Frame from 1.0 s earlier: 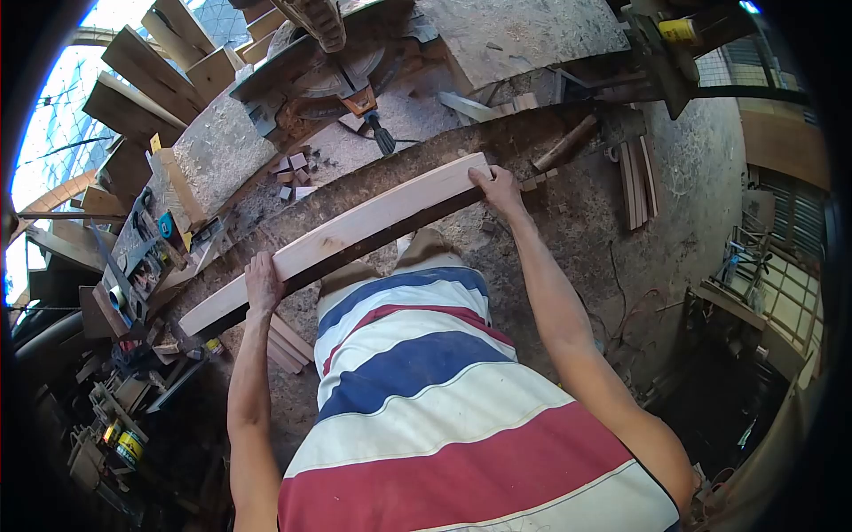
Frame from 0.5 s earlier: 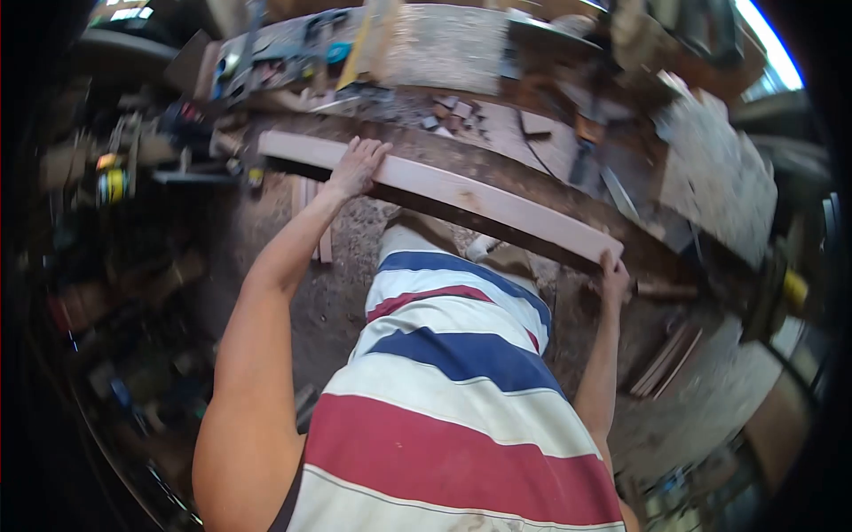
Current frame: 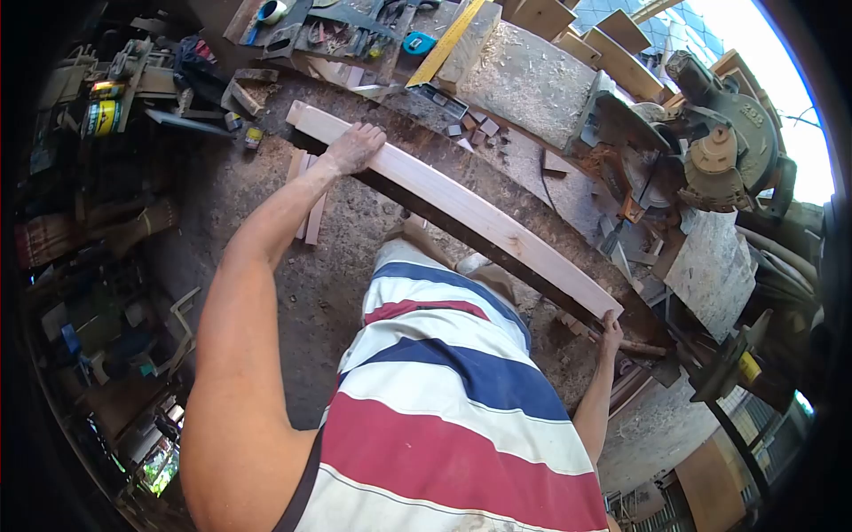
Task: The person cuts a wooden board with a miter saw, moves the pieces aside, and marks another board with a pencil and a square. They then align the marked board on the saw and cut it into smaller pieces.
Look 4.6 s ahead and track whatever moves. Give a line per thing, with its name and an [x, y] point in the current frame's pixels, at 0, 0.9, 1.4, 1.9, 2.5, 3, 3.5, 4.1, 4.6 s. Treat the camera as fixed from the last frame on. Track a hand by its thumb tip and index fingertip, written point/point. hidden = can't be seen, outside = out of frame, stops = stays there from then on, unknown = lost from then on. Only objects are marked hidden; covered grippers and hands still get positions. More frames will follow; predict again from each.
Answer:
shorter pale wooden board: [459, 206] [454, 220] [457, 221] [447, 207] [463, 216] [464, 216] [468, 216] [480, 191] [489, 195]
longer pale wooden board: hidden [490, 214] [462, 199] [410, 162] stops
pencil: hidden hidden hidden hidden hidden hidden hidden [337, 68] [289, 111]
right hand: [612, 309]/[603, 310] [609, 311]/[602, 313] [608, 311]/[603, 314] [432, 95]/[441, 88] [464, 15]/[483, 5] [469, 23]/[478, 14] [462, 44]/[469, 40] [332, 47]/[341, 52] [283, 90]/[295, 93]

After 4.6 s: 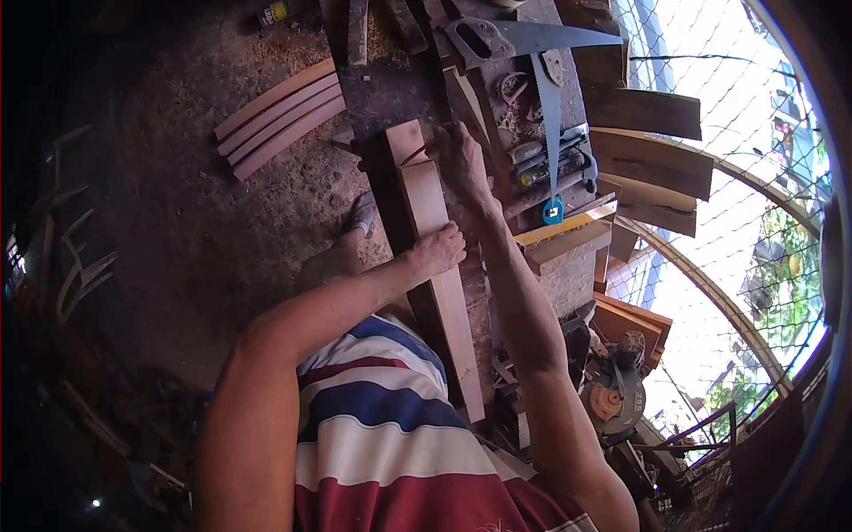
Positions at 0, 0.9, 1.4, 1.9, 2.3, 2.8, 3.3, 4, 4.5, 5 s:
shorter pale wooden board: [449, 290] [435, 294] [426, 280] [425, 308] [416, 330] [419, 323] stops
longer pale wooden board: [455, 277] [455, 277] [455, 277] [455, 277] [455, 277] [450, 311] [435, 283] [393, 286] hidden [510, 280]
pencil: [418, 152] [602, 220] hidden hidden hidden hidden hidden hidden hidden hidden
left hand: [450, 255]/[450, 250] [447, 255]/[455, 247] [440, 256]/[461, 252] [435, 265]/[458, 267] [404, 297]/[433, 295] [402, 297]/[386, 271] [428, 163]/[397, 151] [416, 260]/[420, 205] unknown
right hand: [442, 128]/[441, 135] [597, 213]/[592, 224] [545, 270]/[565, 261] [458, 394]/[478, 389] [443, 400]/[461, 399] [475, 394]/[486, 394] [485, 394]/[473, 398] [461, 419]/[459, 415] [469, 365]/[468, 353] [536, 452]/[535, 434]

